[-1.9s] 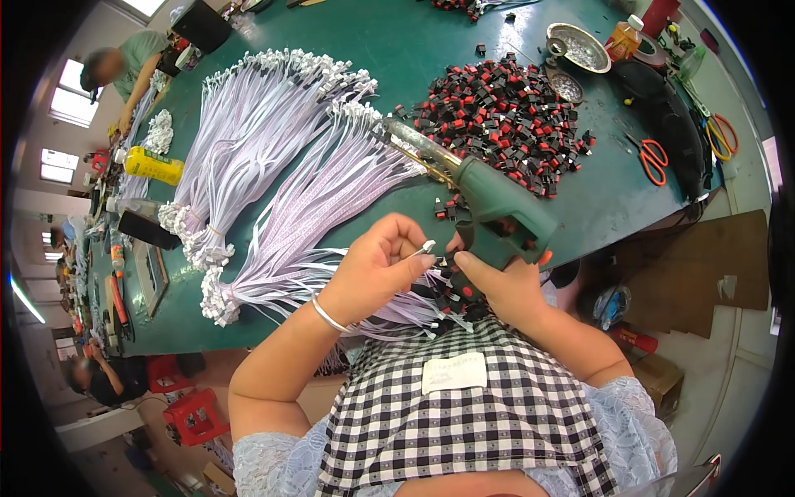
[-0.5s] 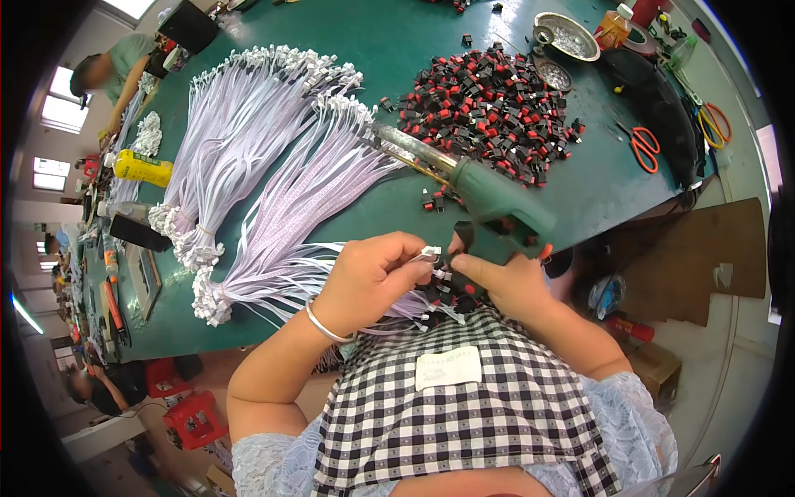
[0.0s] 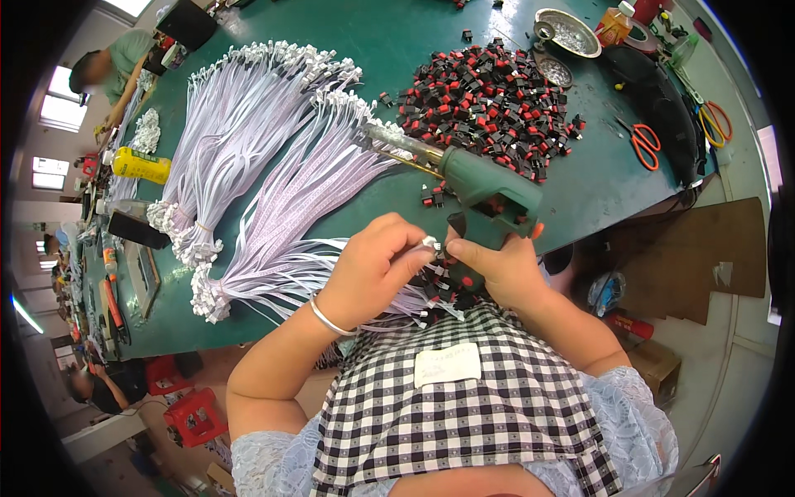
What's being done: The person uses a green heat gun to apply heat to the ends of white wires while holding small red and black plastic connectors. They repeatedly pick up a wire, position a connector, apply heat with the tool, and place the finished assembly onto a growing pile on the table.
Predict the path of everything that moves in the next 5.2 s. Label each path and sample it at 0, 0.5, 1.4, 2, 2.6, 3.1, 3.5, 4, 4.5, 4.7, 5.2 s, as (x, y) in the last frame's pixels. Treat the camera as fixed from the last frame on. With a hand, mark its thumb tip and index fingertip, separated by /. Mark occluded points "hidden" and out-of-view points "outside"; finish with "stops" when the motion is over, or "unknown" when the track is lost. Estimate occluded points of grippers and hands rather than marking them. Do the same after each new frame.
green soldering gun: (477, 181) (478, 181) (461, 186) (542, 222) (504, 173) (484, 173) (469, 194) (520, 217) (545, 304) (543, 303) (566, 297)
white wire with plug: (421, 246) (425, 257) (422, 256) (416, 236) (418, 239) (426, 248) (425, 252) (422, 240) (414, 226) stops
red and black switch connector: (445, 248) (446, 252) (440, 250) (444, 230) (449, 234) (450, 243) (446, 244) (444, 234) (436, 216) stops
left hand: (420, 254)/(417, 251) (429, 265)/(427, 255) (425, 265)/(425, 261) (427, 237)/(424, 241) (423, 247)/(421, 243) (429, 258)/(431, 252) (426, 261)/(425, 255) (428, 245)/(419, 246) (421, 228)/(416, 231) stops
right hand: (452, 242)/(456, 232) (452, 252)/(456, 232) (445, 248)/(450, 231) (504, 254)/(507, 222) (474, 232)/(473, 218) (456, 241)/(459, 220) (449, 252)/(458, 211) (482, 252)/(497, 203) (521, 317)/(526, 291) (518, 318)/(522, 291) (532, 295)/(532, 276)

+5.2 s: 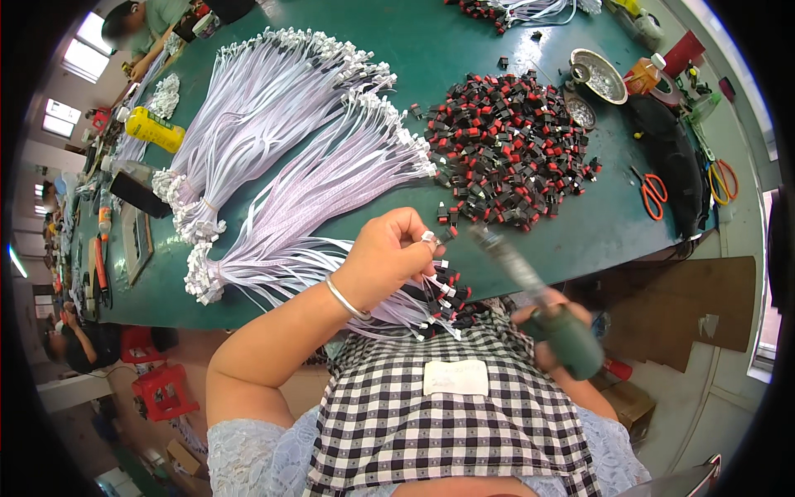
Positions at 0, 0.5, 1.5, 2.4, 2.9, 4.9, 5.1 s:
green soldering gun: (560, 329) (499, 225) (489, 237) (486, 237) (482, 234) (613, 195) (582, 184)
white wire with plug: (425, 239) (424, 272) (421, 270) (419, 270) (420, 272) hidden hidden
white wire with plug: hidden hidden hidden hidden hidden (402, 171) (409, 189)
red and black switch connector: (448, 234) (458, 271) (451, 278) (450, 277) (451, 276) hidden hidden
red and black switch connector: hidden hidden hidden hidden hidden (552, 241) (527, 237)
left hand: (434, 242)/(426, 246) (429, 287)/(423, 270) (423, 281)/(420, 275) (426, 279)/(417, 279) (425, 281)/(421, 276) (390, 171)/(382, 165) (389, 201)/(387, 193)
right hand: (529, 323)/(531, 305) (460, 277)/(465, 252) (452, 290)/(471, 251) (451, 287)/(472, 247) (450, 288)/(469, 247) (559, 241)/(570, 216) (532, 241)/(537, 220)

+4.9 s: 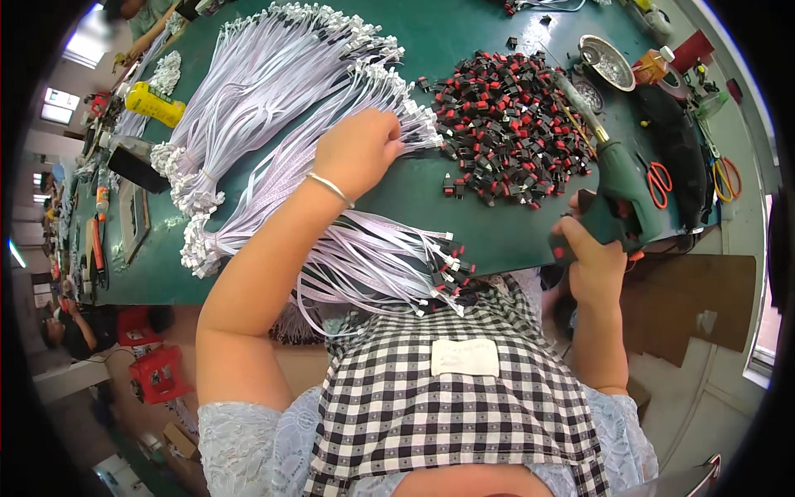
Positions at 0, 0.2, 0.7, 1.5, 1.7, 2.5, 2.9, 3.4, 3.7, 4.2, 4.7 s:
green soldering gun: (620, 175) (590, 161) (523, 191) (509, 168) (507, 166) (553, 224) (550, 318) (542, 315) (573, 305) (492, 199) (501, 191)
white wire with plug: (407, 143) (416, 159) (432, 237) (426, 233) (430, 237) (427, 220) (425, 211) (427, 210) (426, 211) (416, 235) (414, 231)
red and black switch connector: (559, 219) (534, 211) (472, 241) (457, 230) (455, 229) (453, 220) (451, 208) (451, 208) (452, 208) (449, 236) (453, 237)
left hand: (396, 143)/(388, 136) (394, 170)/(392, 163) (415, 248)/(428, 230) (425, 247)/(426, 234) (427, 250)/(423, 242) (432, 229)/(424, 227) (433, 215)/(424, 220) (435, 214)/(426, 219) (435, 217)/(424, 221) (427, 251)/(423, 240) (415, 246)/(412, 232)
right hand: (565, 218)/(577, 195) (539, 215)/(544, 196) (478, 258)/(485, 210) (469, 223)/(470, 203) (467, 223)/(468, 205) (507, 254)/(510, 225) (533, 316)/(528, 309) (518, 314)/(515, 303) (541, 300)/(543, 281) (454, 248)/(460, 216) (458, 244)/(458, 228)

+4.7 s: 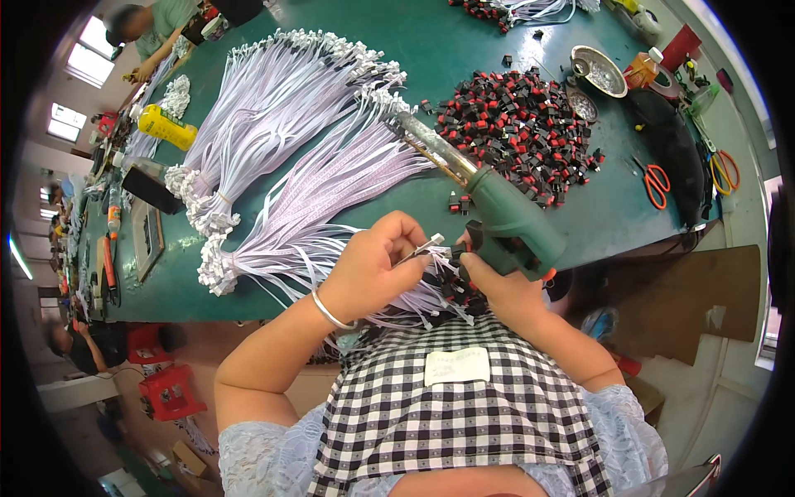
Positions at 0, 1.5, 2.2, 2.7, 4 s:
green soldering gun: (502, 205) (494, 189) (563, 286) (547, 322) (514, 205)
white wire with plug: (422, 247) (433, 250) (430, 233) (430, 224) (433, 251)
red and black switch connector: (458, 251) (453, 251) (452, 229) (452, 219) (463, 253)
left hand: (424, 261)/(420, 248) (435, 260)/(429, 257) (433, 243)/(421, 242) (432, 235)/(419, 236) (429, 267)/(425, 254)
right hand: (463, 257)/(463, 242) (462, 249)/(466, 230) (529, 280)/(534, 255) (527, 312)/(525, 304) (469, 258)/(470, 245)

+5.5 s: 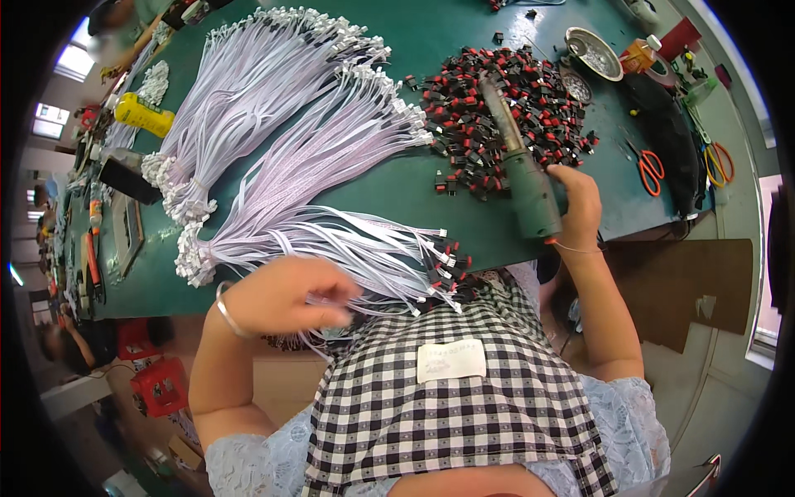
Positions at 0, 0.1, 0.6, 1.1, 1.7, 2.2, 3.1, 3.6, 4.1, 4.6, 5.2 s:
green soldering gun: (528, 186) (555, 166) (609, 170) (582, 166) (537, 195) (476, 164) (462, 172) (552, 261) (538, 308) (550, 303) (488, 173)
white wire with plug: hidden hidden (394, 143) (407, 161) (428, 231) (411, 230) (404, 230) (402, 218) (406, 213) (403, 209) (404, 228)
red and black switch connector: hidden hidden (544, 215) (524, 218) (480, 229) (441, 223) (434, 226) (437, 210) (438, 203) (438, 201) (442, 227)
left hand: (345, 322)/(349, 297) (374, 247)/(371, 227) (382, 168)/(381, 157) (377, 177)/(387, 164) (408, 234)/(423, 222) (417, 243)/(413, 232) (419, 239)/(414, 241) (418, 224)/(414, 228) (421, 216)/(417, 221) (418, 216)/(415, 219) (419, 251)/(414, 226)
right hand: (541, 194)/(552, 166) (554, 186)/(573, 157) (554, 225)/(572, 173) (534, 220)/(549, 175) (486, 241)/(489, 201) (450, 220)/(450, 207) (440, 226)/(444, 207) (507, 269)/(509, 237) (511, 308)/(513, 293) (522, 294)/(521, 283) (448, 232)/(448, 212)

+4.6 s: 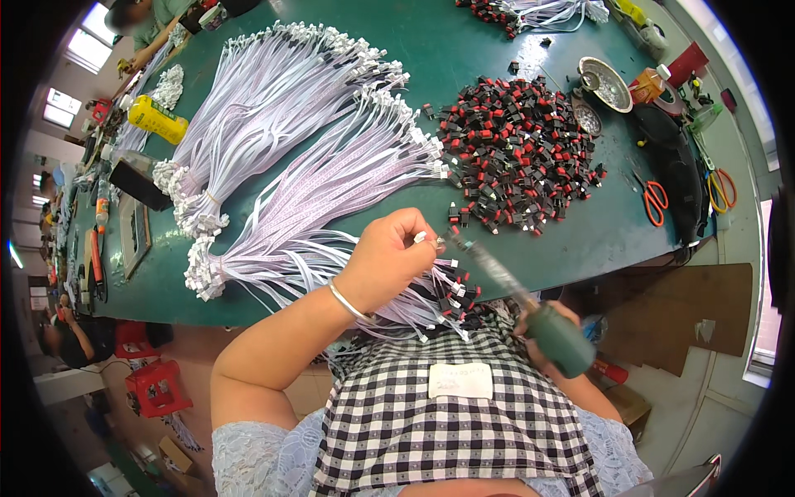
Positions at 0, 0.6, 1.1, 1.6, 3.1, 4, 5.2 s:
green soldering gun: (553, 332) (503, 209) (506, 211) (517, 244) (497, 202) (537, 331) (522, 232)
white wire with plug: (417, 239) (418, 257) (415, 252) (409, 253) (432, 265) (428, 225) (436, 266)
red and black switch connector: (452, 232) (456, 259) (455, 262) (449, 268) (453, 266) (455, 222) (470, 269)
left hand: (431, 246)/(429, 248) (432, 281)/(428, 256) (414, 268)/(412, 253) (423, 272)/(421, 262) (438, 276)/(431, 271) (437, 230)/(436, 232) (429, 278)/(427, 263)
right hand: (527, 323)/(526, 312) (461, 263)/(462, 245) (459, 266)/(462, 251) (461, 283)/(469, 245) (461, 266)/(467, 244) (513, 328)/(520, 311) (476, 273)/(477, 251)

